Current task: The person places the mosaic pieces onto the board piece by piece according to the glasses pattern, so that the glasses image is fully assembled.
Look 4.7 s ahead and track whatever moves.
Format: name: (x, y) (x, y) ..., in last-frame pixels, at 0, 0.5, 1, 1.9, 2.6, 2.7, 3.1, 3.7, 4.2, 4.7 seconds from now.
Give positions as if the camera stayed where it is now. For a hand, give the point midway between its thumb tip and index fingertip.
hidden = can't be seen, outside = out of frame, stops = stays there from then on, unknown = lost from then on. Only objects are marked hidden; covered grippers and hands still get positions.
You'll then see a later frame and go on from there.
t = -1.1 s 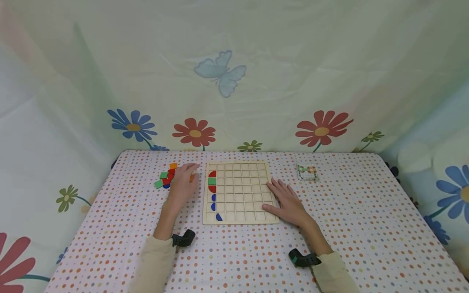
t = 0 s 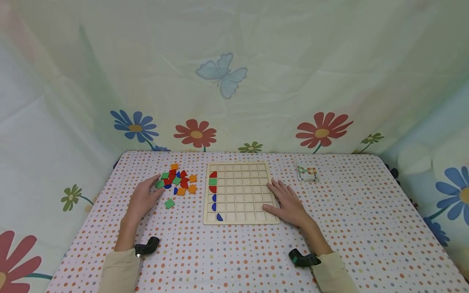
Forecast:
green square tile: (160, 184) (159, 185) (160, 184) (209, 186) (223, 188) stops
left hand: (172, 181) (172, 184) (179, 183) (222, 189) (234, 192) (234, 192) (235, 193) (234, 193) (216, 187) (180, 198)

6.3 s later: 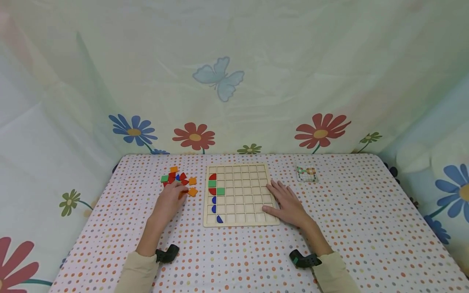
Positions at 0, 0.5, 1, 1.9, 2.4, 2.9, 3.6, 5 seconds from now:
red quarter-circle tile: (185, 189) (186, 192) (200, 187) (201, 185) (222, 181) (223, 177) (222, 178) (230, 190)
left hand: (199, 193) (199, 193) (205, 190) (214, 186) (235, 182) (237, 179) (236, 177) (244, 192)

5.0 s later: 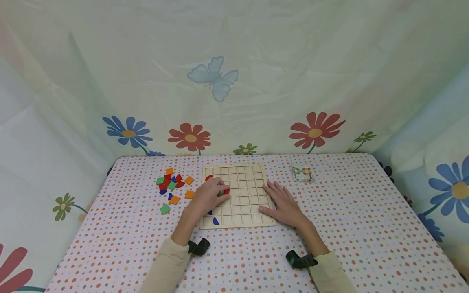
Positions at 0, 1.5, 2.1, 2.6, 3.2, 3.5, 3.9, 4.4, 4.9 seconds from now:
left hand: (241, 193) (236, 195) (179, 184) (183, 186) (185, 189) (184, 189) (185, 191) stops

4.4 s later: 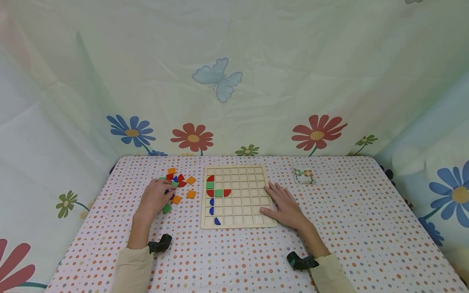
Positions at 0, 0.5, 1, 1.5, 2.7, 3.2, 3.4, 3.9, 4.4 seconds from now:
green square tile: (175, 184) (176, 186) (174, 186) (216, 183) (228, 185) stops
left hand: (186, 191) (186, 193) (185, 191) (226, 187) (237, 188) (238, 191) (237, 191) (221, 183) (197, 183)

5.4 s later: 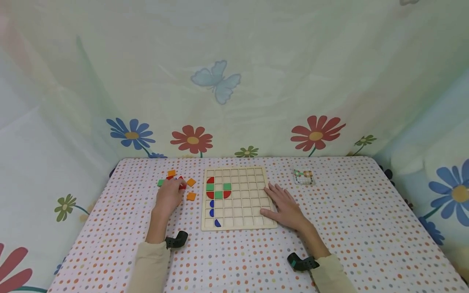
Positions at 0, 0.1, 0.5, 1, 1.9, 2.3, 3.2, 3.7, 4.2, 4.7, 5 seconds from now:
red quarter-circle tile: (182, 186) (182, 184) (190, 180) (201, 183) (227, 179) stops
left hand: (195, 188) (195, 185) (204, 180) (211, 181) (238, 178) (238, 179) (235, 181) (179, 162) (166, 175) (171, 179) (171, 183)

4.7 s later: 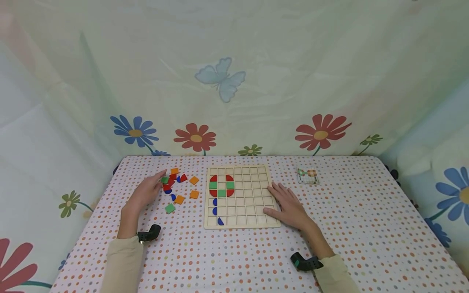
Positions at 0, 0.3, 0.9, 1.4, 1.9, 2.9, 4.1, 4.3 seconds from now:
green square tile: (165, 180) (164, 181) (162, 182) (213, 178) (222, 178) stops
left hand: (174, 177) (174, 181) (173, 182) (224, 181) (233, 182) (231, 177) (183, 210) (183, 210)

